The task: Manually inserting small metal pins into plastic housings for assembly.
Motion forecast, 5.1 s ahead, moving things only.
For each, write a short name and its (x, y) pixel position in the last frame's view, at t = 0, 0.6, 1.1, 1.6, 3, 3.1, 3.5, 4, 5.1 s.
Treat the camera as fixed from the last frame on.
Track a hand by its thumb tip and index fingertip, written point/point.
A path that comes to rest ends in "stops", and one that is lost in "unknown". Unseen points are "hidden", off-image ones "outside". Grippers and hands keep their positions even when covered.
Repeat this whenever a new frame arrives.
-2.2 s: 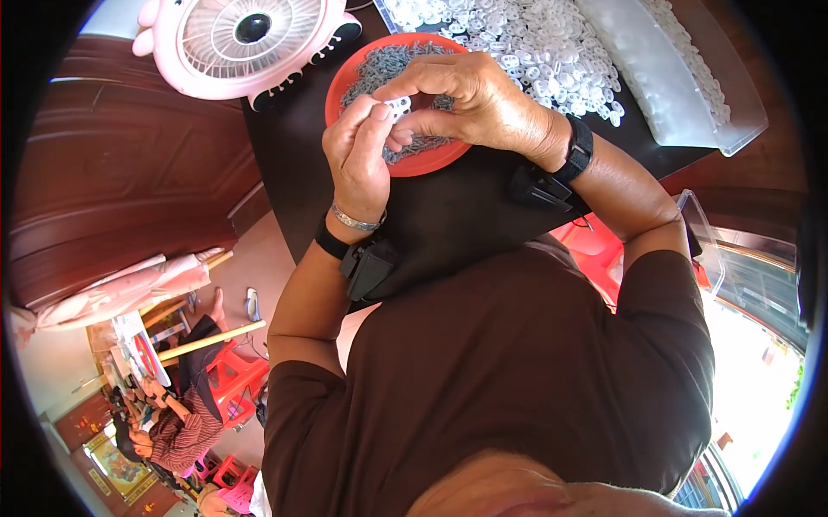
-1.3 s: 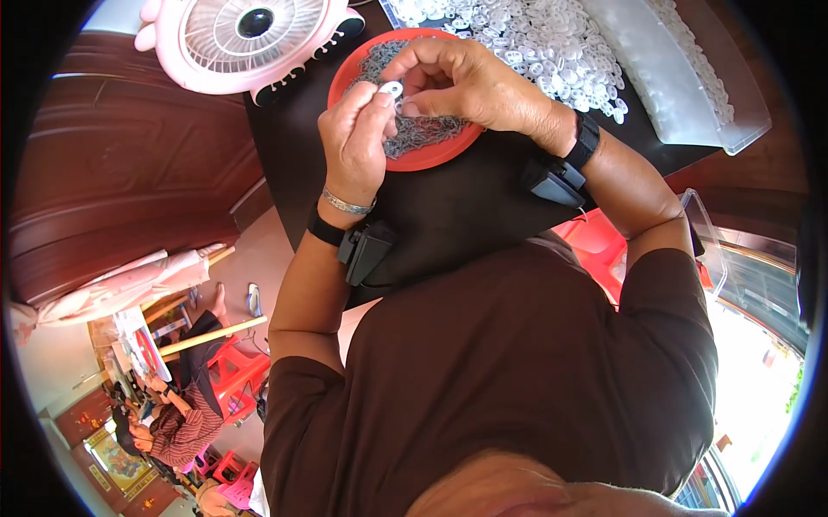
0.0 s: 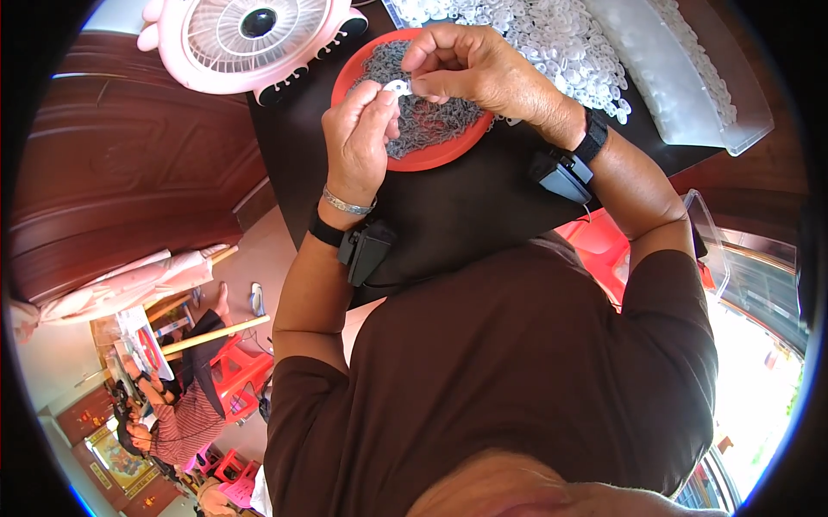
white oval plastic housing: (395, 88) (394, 88) (402, 88) (399, 90) (372, 70) (376, 71) (384, 75) (381, 72) (390, 77)
small white two-hole plastic piece: (408, 89) (411, 89) (411, 96) (424, 105) (443, 96) stops
thin metal pin: hidden hidden hidden hidden hidden (426, 76) (405, 51) (391, 71) (403, 65)
left hand: (389, 91)/(396, 115) (389, 91)/(396, 110) (395, 93)/(400, 117) (390, 93)/(402, 105) (367, 71)/(384, 82) (370, 72)/(385, 86) (377, 77)/(391, 91) (370, 79)/(389, 90) (379, 82)/(395, 100)
right hand: (418, 86)/(407, 72) (421, 87)/(410, 72) (419, 93)/(410, 80) (433, 102)/(422, 89) (422, 62)/(417, 51) (417, 62)/(411, 52) (417, 40)/(418, 40) (413, 73)/(414, 68) (417, 59)/(421, 57)

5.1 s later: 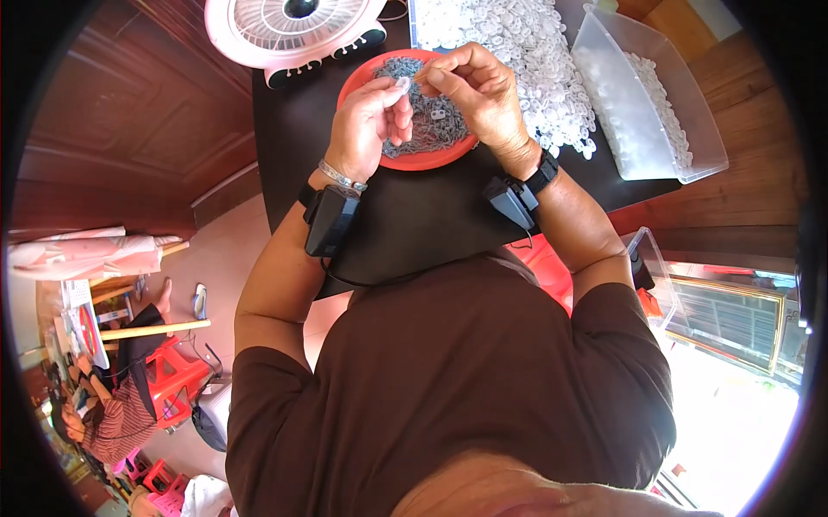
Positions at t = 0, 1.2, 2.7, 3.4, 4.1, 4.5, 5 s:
thin metal pin: (419, 75) (419, 81) (420, 88) (417, 89) (418, 92) (413, 95) hidden
right hand: (433, 72)/(436, 72) (431, 70)/(430, 69) (431, 71)/(427, 73) (430, 70)/(429, 71) (434, 67)/(433, 69) (424, 97)/(422, 88) (411, 103)/(409, 105)

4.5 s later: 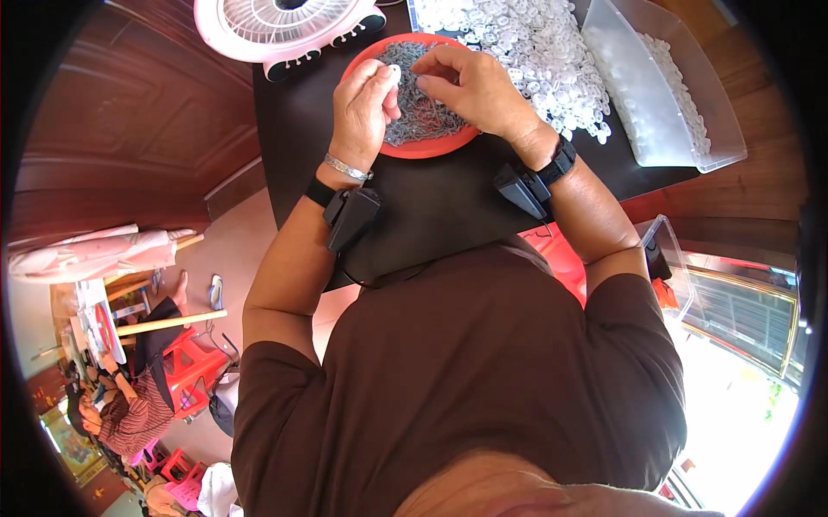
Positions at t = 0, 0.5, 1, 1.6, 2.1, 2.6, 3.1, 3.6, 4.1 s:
right hand: (428, 81)/(426, 72) (413, 88)/(413, 90) (422, 82)/(419, 74) (427, 98)/(438, 91) (433, 91)/(435, 88) (425, 75)/(418, 68) (420, 79)/(417, 74) stops

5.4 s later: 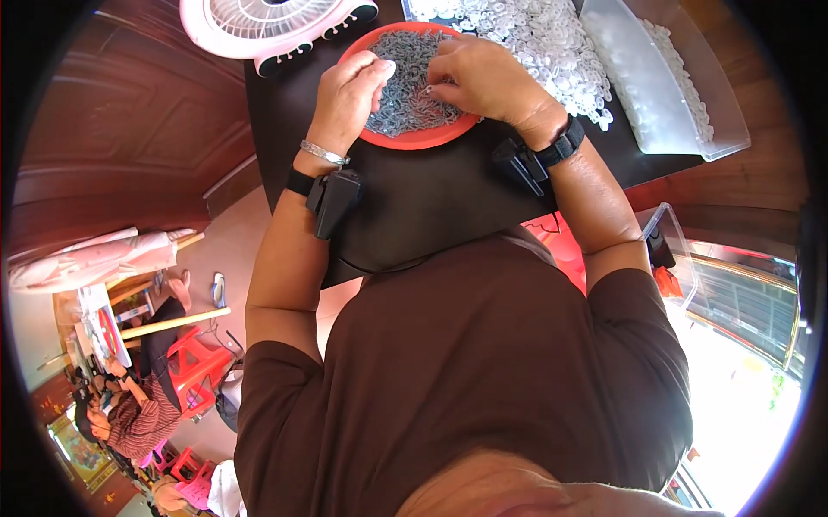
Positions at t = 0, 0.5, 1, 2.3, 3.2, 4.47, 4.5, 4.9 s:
white oval plastic housing: (388, 67) (400, 75) (412, 97) stops
small white two-hole plastic piece: hidden hidden (411, 63) (400, 67) (383, 61) (412, 75) (413, 76) (417, 83)
left hand: (387, 62)/(385, 84) (399, 71)/(392, 80) (408, 72)/(408, 79) (400, 69)/(407, 86) (375, 59)/(385, 72) (411, 75)/(406, 99) (411, 75)/(406, 99) (413, 85)/(405, 103)
right hand: (440, 83)/(440, 78) (435, 78)/(442, 73) (415, 59)/(417, 75) (415, 72)/(411, 64) (412, 86)/(419, 82) (418, 61)/(411, 64) (418, 62)/(411, 66) (419, 71)/(419, 73)

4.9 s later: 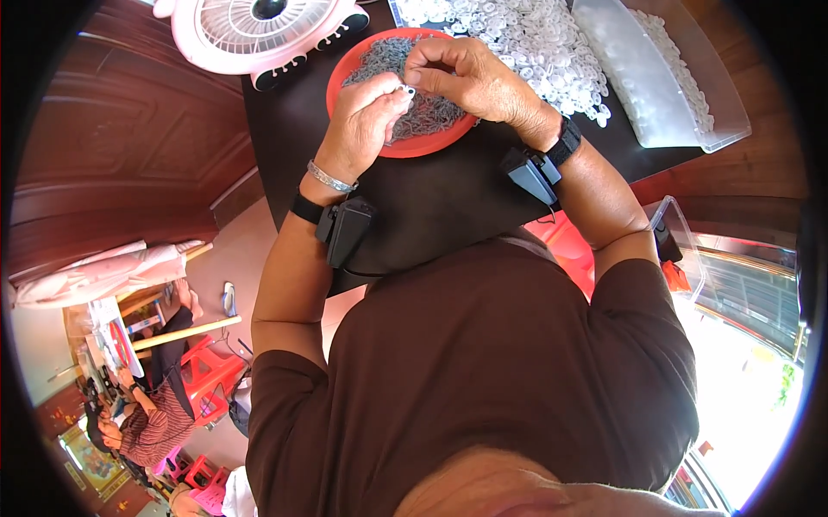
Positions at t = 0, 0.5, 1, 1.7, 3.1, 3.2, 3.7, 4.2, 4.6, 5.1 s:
small white two-hole plastic piece: (409, 92) (406, 90) (408, 93) (408, 90) (407, 92) (409, 91) (403, 89) (381, 79) (383, 79) (390, 83)
left hand: (406, 93)/(399, 111) (405, 90)/(399, 110) (403, 94)/(397, 112) (402, 93)/(399, 110) (403, 95)/(396, 111) (404, 95)/(393, 112) (399, 91)/(391, 109) (379, 82)/(376, 102) (379, 79)/(376, 102) (387, 82)/(381, 106)
right hand: (411, 79)/(411, 81) (410, 77)/(410, 85) (407, 81)/(406, 86) (408, 75)/(409, 82) (409, 79)/(408, 85) (409, 79)/(410, 85) (405, 73)/(411, 80) (418, 80)/(414, 76) (423, 118)/(421, 110) (413, 87)/(425, 85)

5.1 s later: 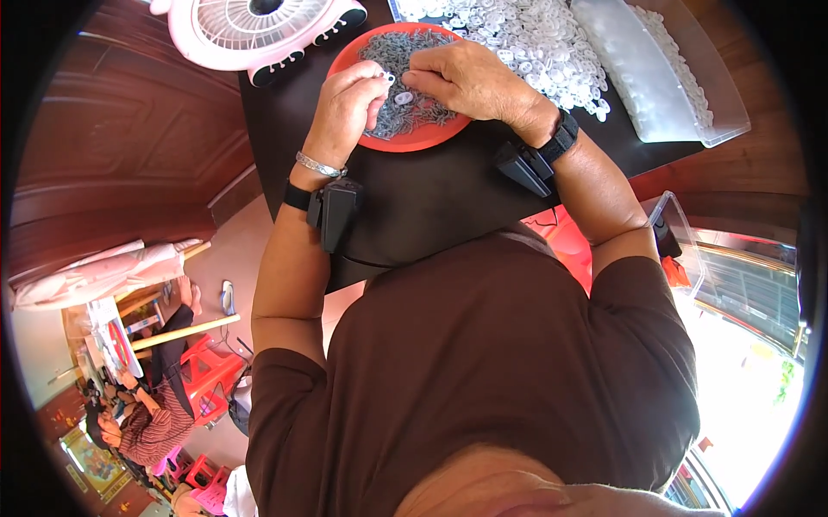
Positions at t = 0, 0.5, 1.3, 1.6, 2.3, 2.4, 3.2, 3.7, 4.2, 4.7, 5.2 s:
small white two-hole plastic piece: (388, 78) (384, 75) (403, 85) (404, 85) (414, 91) (411, 89) (407, 90) (404, 85) (395, 82) (389, 97) (390, 102)
thin metal pin: hidden hidden (411, 63) (406, 78) (407, 85) (406, 82) (404, 80) (403, 79) (400, 84) (397, 90) (394, 96)
left hand: (385, 77)/(379, 100) (378, 74)/(378, 96) (398, 86)/(395, 104) (399, 87)/(396, 104) (407, 92)/(406, 112) (404, 90)/(405, 109) (402, 88)/(393, 109) (401, 83)/(395, 103) (391, 84)/(397, 104) (383, 102)/(385, 121) (385, 106)/(389, 121)
right hand: (411, 82)/(423, 80) (415, 126)/(408, 116) (410, 55)/(423, 74) (410, 66)/(409, 76) (400, 77)/(417, 82) (399, 73)/(416, 82) (401, 75)/(417, 81) (400, 71)/(417, 83) (394, 68)/(399, 77) (396, 69)/(400, 88) (391, 82)/(401, 101)

